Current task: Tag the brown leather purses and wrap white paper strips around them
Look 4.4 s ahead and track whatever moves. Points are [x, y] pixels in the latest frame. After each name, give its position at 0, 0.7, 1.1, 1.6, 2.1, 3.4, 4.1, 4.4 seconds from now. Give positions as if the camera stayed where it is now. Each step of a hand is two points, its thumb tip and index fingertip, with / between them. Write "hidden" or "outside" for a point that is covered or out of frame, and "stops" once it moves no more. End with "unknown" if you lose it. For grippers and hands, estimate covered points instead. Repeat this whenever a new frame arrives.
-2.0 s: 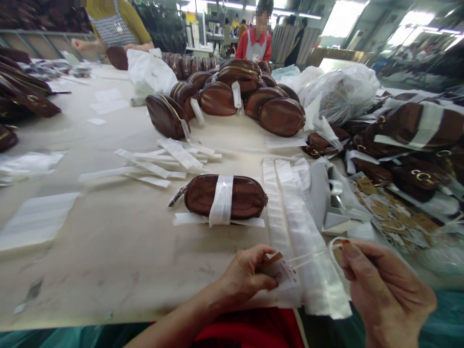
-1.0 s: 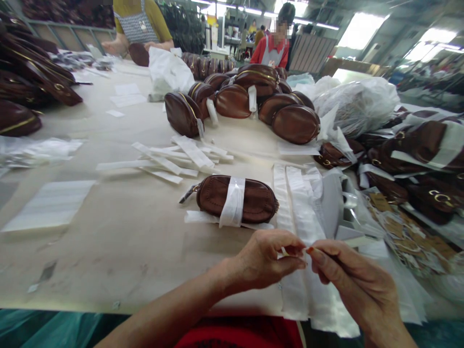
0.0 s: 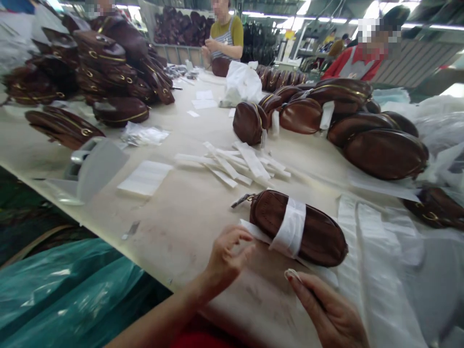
brown leather purse with white paper band: [297, 228] [301, 228] [291, 225] [286, 224] [282, 222] [279, 222] [289, 226] [289, 226]
cardboard hang tag with white string: [292, 276] [267, 192] [272, 202] [268, 202] [265, 199] [268, 200] [270, 195] [267, 194]
left hand: [255, 242]/[254, 242] [252, 196]/[256, 198] [253, 186]/[254, 185] [247, 184]/[252, 181] [244, 184]/[245, 184] [244, 185]/[245, 185] [252, 197]/[255, 192] [253, 198]/[255, 197]
right hand: [293, 286]/[285, 278] [261, 188]/[269, 202] [246, 177]/[254, 189] [242, 174]/[247, 182] [244, 177]/[250, 189] [245, 186]/[250, 185] [247, 183]/[252, 188] [245, 183]/[252, 188]

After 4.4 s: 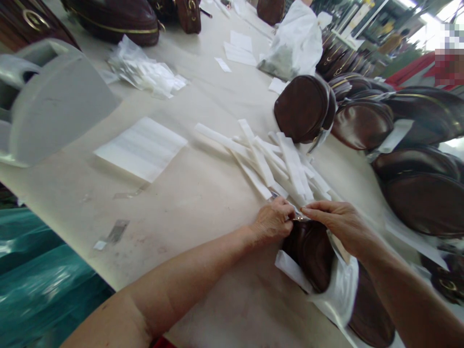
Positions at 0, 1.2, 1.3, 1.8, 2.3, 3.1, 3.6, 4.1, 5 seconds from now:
cardboard hang tag with white string: [339, 247] [342, 251] [342, 251] [343, 252] [341, 252] [335, 254] [335, 254] [331, 255] [315, 220]
left hand: [289, 221]/[293, 223] [285, 228]/[289, 227] [286, 228]/[289, 228] [283, 226]/[288, 228] [284, 229]/[289, 232] [280, 203]/[281, 200] [287, 208]/[284, 201] [295, 216]/[291, 217] [292, 190]/[287, 200]
right hand: [299, 211]/[302, 218] [296, 214]/[298, 222] [296, 215]/[297, 223] [297, 214]/[297, 223] [297, 215]/[298, 224] [293, 216]/[287, 220] [295, 215]/[290, 220] [296, 215]/[292, 219] [314, 206]/[307, 210]

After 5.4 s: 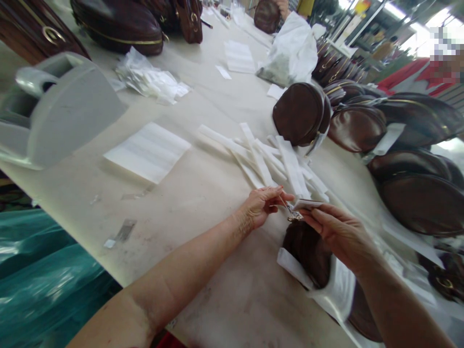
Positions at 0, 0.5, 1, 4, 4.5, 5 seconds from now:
cardboard hang tag with white string: [308, 205] [300, 205] [291, 205] hidden hidden hidden
brown leather purse with paper-covered tab: [300, 114] [300, 114] [300, 114] [314, 114] [299, 114] [433, 167]
left hand: [285, 187]/[285, 196] [294, 206]/[296, 191] [301, 204]/[294, 195] [338, 115]/[347, 117] [335, 99]/[328, 105] outside
right hand: [313, 210]/[307, 203] [301, 208]/[299, 205] [283, 207]/[295, 204] unknown

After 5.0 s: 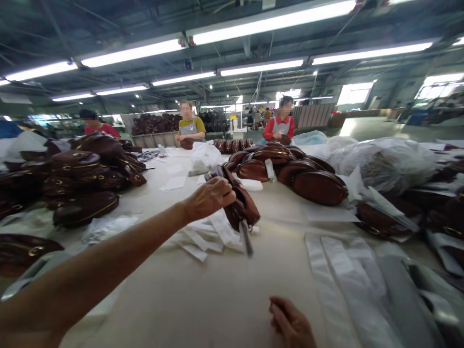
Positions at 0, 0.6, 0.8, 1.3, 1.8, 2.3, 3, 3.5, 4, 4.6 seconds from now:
brown leather purse with paper-covered tab: [239, 201] [257, 332] [254, 322] [249, 311] [250, 304] [254, 305] [267, 319] [286, 321] [288, 326] [282, 323]
left hand: [230, 196]/[231, 198] [251, 325]/[266, 310] [261, 339]/[262, 307] [253, 312]/[257, 300] [252, 295]/[244, 286] [254, 288]/[247, 274] [272, 303]/[268, 290] [265, 307]/[266, 286] [271, 308]/[268, 286] [270, 306]/[266, 285]

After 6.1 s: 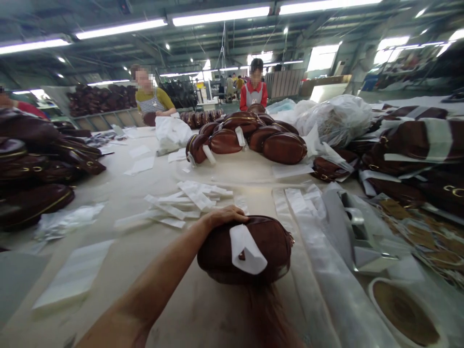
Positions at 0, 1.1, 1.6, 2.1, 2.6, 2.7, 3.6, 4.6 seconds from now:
brown leather purse with paper-covered tab: [245, 249] [254, 260] [255, 260] [258, 259] [259, 261] [259, 262] [251, 262] [259, 256]
long white paper strip: hidden hidden [255, 207] [249, 207] [246, 208] [245, 212] [247, 224] [226, 185]
left hand: [252, 221]/[243, 225] [259, 228]/[254, 232] [257, 230]/[251, 232] [256, 230]/[252, 232] [256, 231]/[245, 215] [256, 231]/[247, 216] [241, 231]/[242, 225] [254, 229]/[250, 229]

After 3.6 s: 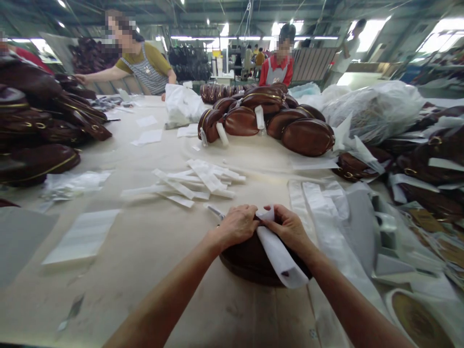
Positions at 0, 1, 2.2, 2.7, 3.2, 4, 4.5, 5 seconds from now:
long white paper strip: [266, 215] [242, 169] [270, 193] [271, 195] [271, 196] [262, 198] [264, 199] [263, 217]
left hand: [256, 220]/[257, 214] [268, 219]/[263, 218] [271, 217]/[261, 213] [274, 217]/[260, 217] [272, 217]/[260, 218] [267, 219]/[259, 217] [263, 218]/[262, 215] [258, 218]/[261, 217]
right hand: [263, 220]/[264, 212] [260, 180]/[262, 168] [288, 221]/[277, 217] [284, 220]/[274, 221] [271, 208]/[276, 209] [261, 206]/[263, 194] [262, 208]/[260, 195] [269, 226]/[262, 215]

